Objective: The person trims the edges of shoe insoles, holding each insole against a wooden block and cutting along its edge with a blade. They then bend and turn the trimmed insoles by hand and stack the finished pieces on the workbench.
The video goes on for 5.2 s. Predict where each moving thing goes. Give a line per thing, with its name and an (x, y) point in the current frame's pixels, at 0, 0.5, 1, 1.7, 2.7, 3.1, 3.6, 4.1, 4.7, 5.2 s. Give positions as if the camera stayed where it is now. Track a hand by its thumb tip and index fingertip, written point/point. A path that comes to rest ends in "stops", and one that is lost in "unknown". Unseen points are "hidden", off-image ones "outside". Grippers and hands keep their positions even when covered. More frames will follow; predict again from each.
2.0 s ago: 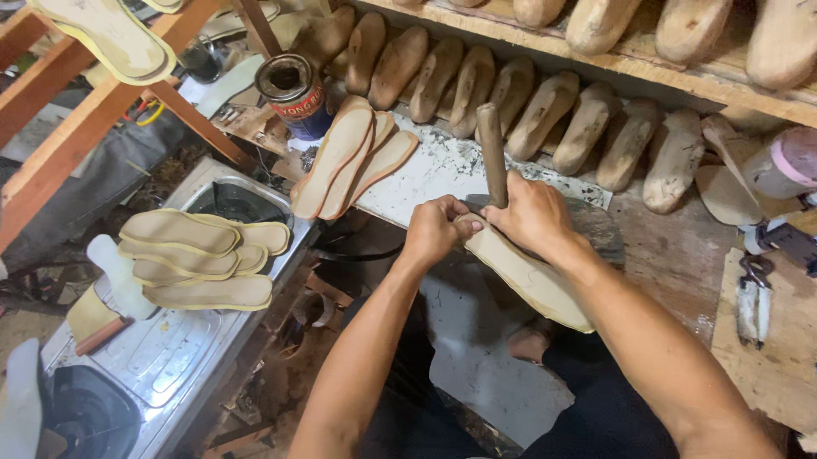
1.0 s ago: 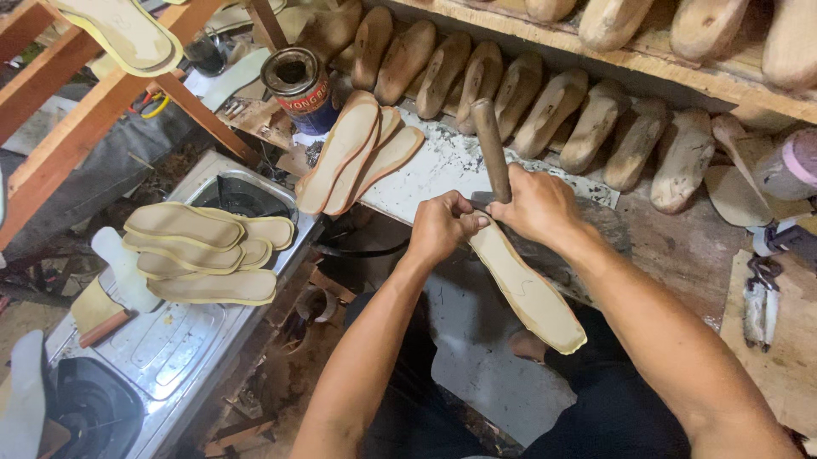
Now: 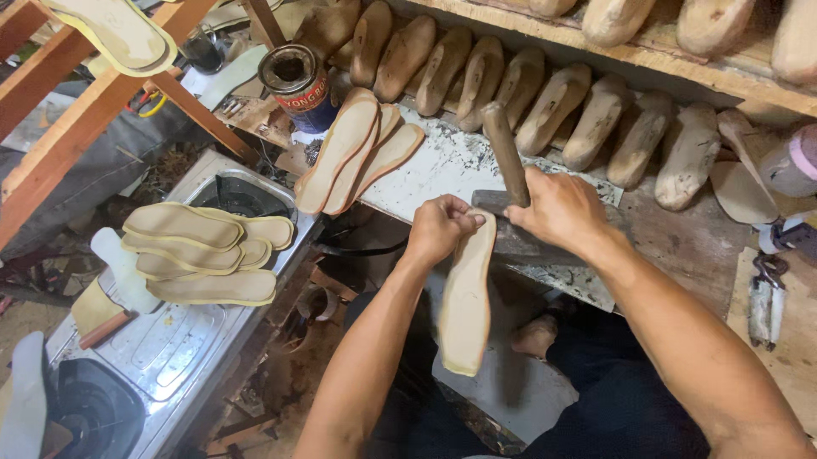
wooden-handled cobbler's hammer: (507, 158) (502, 159) (502, 161) (506, 165) (490, 163) (520, 173) (511, 175) (513, 187) (509, 174) (501, 162)
beige insole with orange backing: (467, 293) (452, 291) (459, 249) (429, 253) (435, 246) (450, 246) (467, 245) (468, 244) (481, 239) (485, 235)
left hand: (483, 219)/(468, 216) (483, 218)/(464, 214) (483, 222)/(462, 212) (476, 226)/(459, 211) (489, 225)/(467, 216) (460, 236)/(461, 216) (486, 231)/(473, 217) (469, 235)/(455, 215) (482, 233)/(466, 217) (487, 232)/(463, 217)

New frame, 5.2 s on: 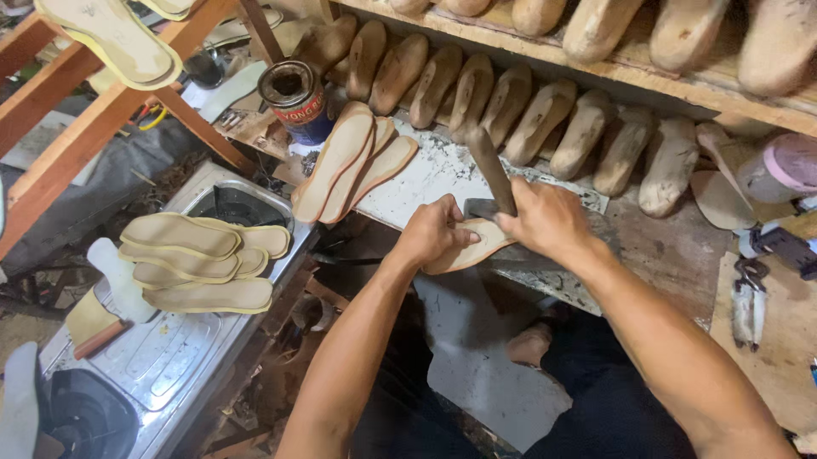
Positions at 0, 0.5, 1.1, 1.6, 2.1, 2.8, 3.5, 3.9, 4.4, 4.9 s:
wooden-handled cobbler's hammer: (492, 172) (496, 167) (479, 186) (483, 186) (478, 187) (491, 190) (494, 165) (500, 173) (494, 175) (491, 161)
beige insole with orange backing: (477, 242) (491, 243) (500, 247) (508, 253) (509, 258) (529, 283) (491, 300) (479, 302) (464, 303) (450, 277)
right hand: (498, 221)/(517, 197) (496, 219)/(515, 197) (488, 229)/(506, 199) (487, 231)/(505, 201) (488, 231)/(506, 206) (496, 237)/(511, 200) (496, 218)/(514, 195) (501, 225)/(522, 203) (494, 228)/(505, 194) (489, 214)/(504, 191)

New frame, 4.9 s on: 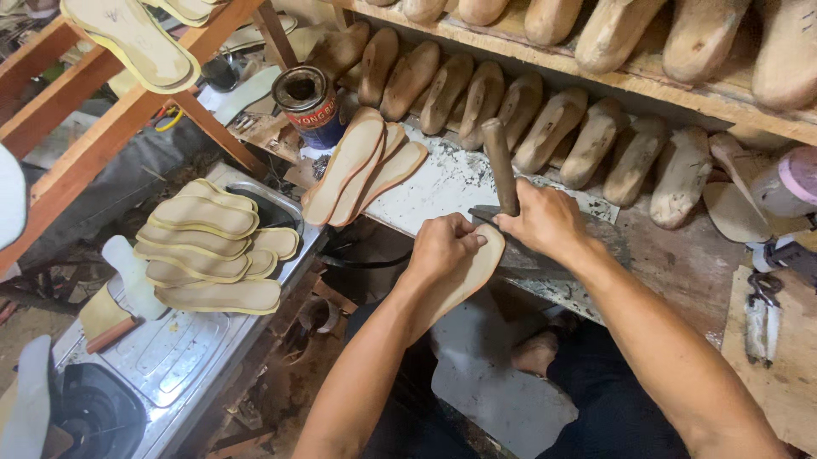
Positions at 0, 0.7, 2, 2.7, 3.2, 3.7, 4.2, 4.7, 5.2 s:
wooden-handled cobbler's hammer: (500, 168) (516, 183) (604, 207) (617, 209) (620, 209) (624, 210) (626, 213) (587, 197) (565, 232)
beige insole with orange backing: (457, 283) (455, 294) (480, 311) (451, 371) (480, 422) (351, 154) (333, 157) stops
left hand: (483, 239)/(470, 235) (486, 240)/(468, 237) (446, 254)/(455, 253) (443, 277)/(472, 282) (468, 425)/(484, 405) (335, 163)/(319, 139) (360, 304)/(360, 289) (263, 274)/(287, 267) (264, 301)/(277, 299)
right hand: (498, 221)/(513, 199) (504, 236)/(530, 216) (561, 253)/(596, 242) (561, 247)/(592, 238) (563, 249)/(596, 241) (565, 246)/(599, 232) (580, 244)/(618, 247) (577, 222)/(610, 199) (515, 290)/(519, 269)

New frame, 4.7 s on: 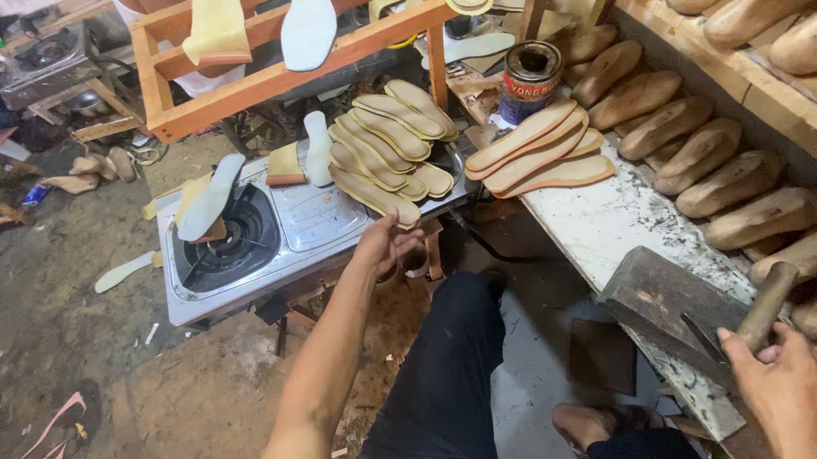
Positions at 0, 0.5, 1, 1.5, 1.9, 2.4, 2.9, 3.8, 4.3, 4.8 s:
yellow-edged insole with orange backing: (375, 196) (375, 196) (375, 196) (378, 200) (365, 264) (420, 363) (466, 387) (517, 370) (535, 415) (561, 449)
yellow-edged beige insole: (379, 180) (379, 180) (379, 180) (379, 180) (383, 178) (411, 245) (434, 261) (381, 178) stops
left hand: (398, 201)/(416, 208) (383, 224)/(390, 229) (391, 194)/(385, 176) (407, 192)/(400, 176) (414, 190)/(404, 170) (403, 185)/(400, 165) (421, 293)/(427, 288) (444, 300)/(449, 268) (511, 383)/(515, 377) (506, 367)/(542, 366)
right hand: (720, 330)/(777, 331) (617, 350)/(634, 335) (452, 290)/(454, 277) (402, 222)/(397, 230) (355, 295)/(356, 297) (436, 441)/(427, 436) (480, 458)/(470, 446) (506, 453)/(501, 437) (508, 420)/(514, 417) (547, 438)/(540, 427)

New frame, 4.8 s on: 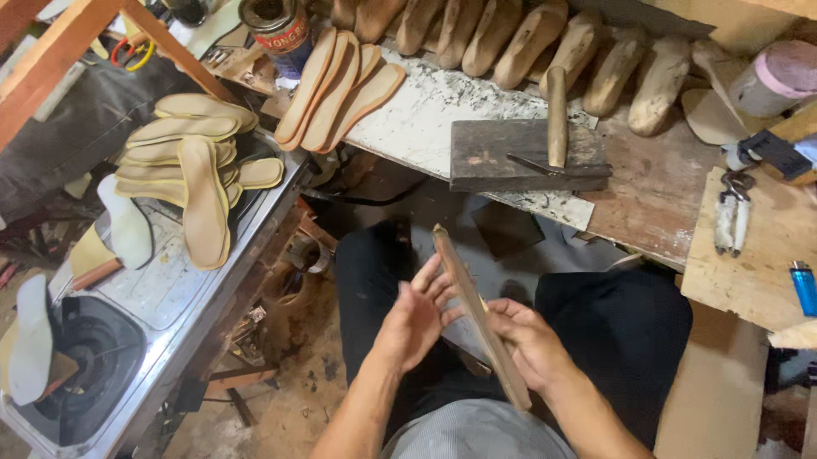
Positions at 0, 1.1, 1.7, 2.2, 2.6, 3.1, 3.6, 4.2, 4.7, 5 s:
yellow-edged insole with orange backing: (481, 316) (464, 287) (462, 290) (463, 288) (472, 306) (465, 289) (469, 293) (476, 319) (474, 317) (468, 332)
left hand: (415, 286)/(447, 265) (457, 283)/(453, 266) (454, 286)/(454, 270) (451, 281)/(461, 276) (449, 283)/(462, 274) (443, 272)/(456, 264) (454, 284)/(461, 269) (459, 292)/(465, 281) (461, 299)/(465, 282) (447, 288)/(450, 281)
right hand: (490, 315)/(483, 311) (465, 314)/(481, 287) (472, 306)/(476, 285) (473, 294)/(478, 282) (493, 281)/(485, 286) (489, 290)/(490, 284) (477, 281)/(482, 276) (488, 283)/(487, 278) (487, 281)/(487, 280) (492, 286)/(488, 288)

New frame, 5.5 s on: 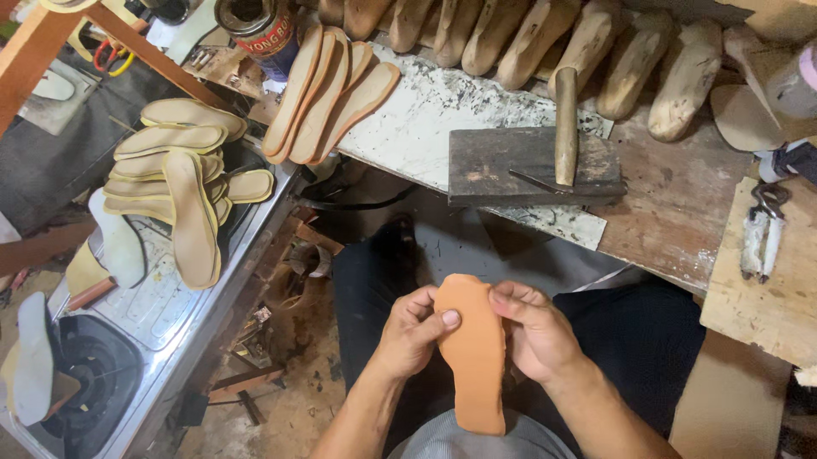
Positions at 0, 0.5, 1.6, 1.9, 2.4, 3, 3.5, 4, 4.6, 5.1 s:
yellow-edged insole with orange backing: (474, 352) (478, 350) (468, 342) (474, 307) (447, 278) (421, 268) (424, 279) (461, 281) (469, 335) (475, 345)
left hand: (454, 312)/(455, 306) (467, 319)/(470, 312) (447, 291)/(450, 283) (461, 299)/(469, 276) (444, 287)/(448, 273) (437, 286)/(440, 274) (438, 294)/(441, 284) (484, 350)/(481, 311) (488, 361)/(483, 340) (488, 363)/(486, 352)
right hand: (497, 293)/(493, 298) (490, 308)/(493, 297) (510, 287)/(495, 287) (497, 289)/(495, 282) (486, 315)/(486, 312) (491, 310)/(486, 308) (510, 307)/(492, 311) (507, 307)/(514, 305) (502, 346)/(504, 344) (510, 348)/(507, 354)

